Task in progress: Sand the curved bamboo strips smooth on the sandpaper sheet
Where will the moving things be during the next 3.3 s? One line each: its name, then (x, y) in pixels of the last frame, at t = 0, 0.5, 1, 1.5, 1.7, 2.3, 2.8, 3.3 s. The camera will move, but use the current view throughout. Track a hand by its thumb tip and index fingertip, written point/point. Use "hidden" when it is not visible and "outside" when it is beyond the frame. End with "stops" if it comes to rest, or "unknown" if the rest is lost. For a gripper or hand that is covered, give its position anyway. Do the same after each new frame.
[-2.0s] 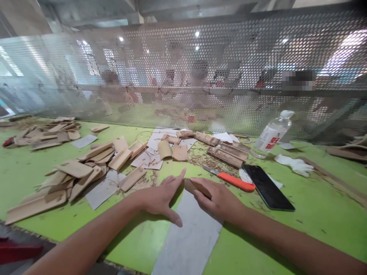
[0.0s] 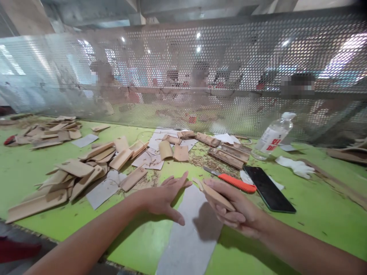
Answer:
curved bamboo strip: (218, 197) (201, 187) (202, 186) (196, 196) (196, 201) (200, 190) (200, 186) (203, 189)
left hand: (187, 232)/(190, 174) (185, 230)/(184, 170) (186, 228)/(185, 170) (186, 228)/(185, 170) (185, 228)/(185, 171) (187, 224)/(184, 171) (186, 227)/(186, 173) (186, 225)/(185, 170)
right hand: (203, 183)/(208, 197) (198, 187)/(201, 181) (200, 194)/(192, 196) (199, 198)/(193, 204) (198, 199)/(190, 198) (199, 188)/(193, 175) (200, 185)/(192, 177) (200, 201)/(188, 190)

